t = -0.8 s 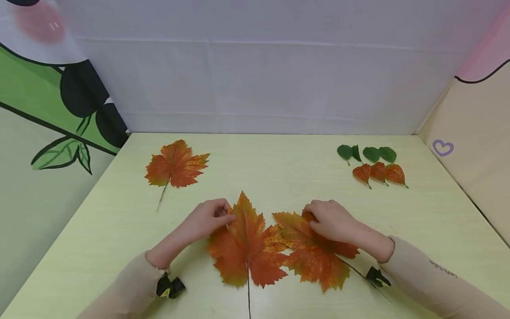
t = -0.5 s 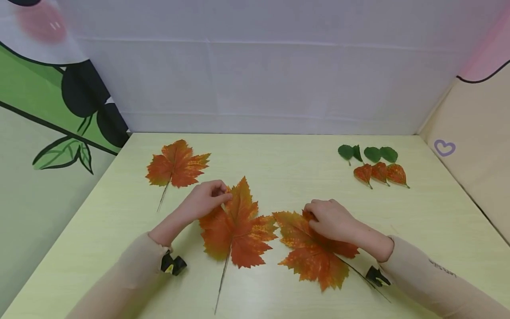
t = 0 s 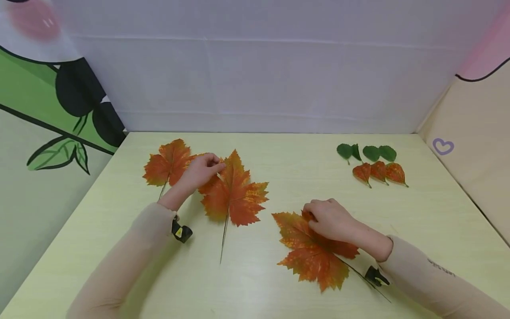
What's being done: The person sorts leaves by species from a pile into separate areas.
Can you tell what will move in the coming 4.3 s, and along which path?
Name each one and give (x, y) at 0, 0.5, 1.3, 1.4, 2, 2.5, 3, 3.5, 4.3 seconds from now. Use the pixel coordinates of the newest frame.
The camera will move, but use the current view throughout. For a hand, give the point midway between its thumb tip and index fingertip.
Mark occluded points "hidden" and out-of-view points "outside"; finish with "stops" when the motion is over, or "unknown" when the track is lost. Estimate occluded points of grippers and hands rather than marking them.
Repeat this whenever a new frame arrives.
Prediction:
large orange maple leaf: (232, 192) (229, 172) stops
large orange maple leaf: (316, 248) (315, 249) (313, 249) (313, 249) (308, 230) (305, 197) (300, 177) (299, 165) (295, 168)
left hand: (217, 167) (214, 150) (214, 146) (214, 147) (212, 150) (212, 151) (212, 151) (212, 152) (209, 148)
right hand: (300, 219) (299, 219) (298, 220) (298, 219) (297, 202) (298, 176) (298, 158) (298, 149) (297, 153)

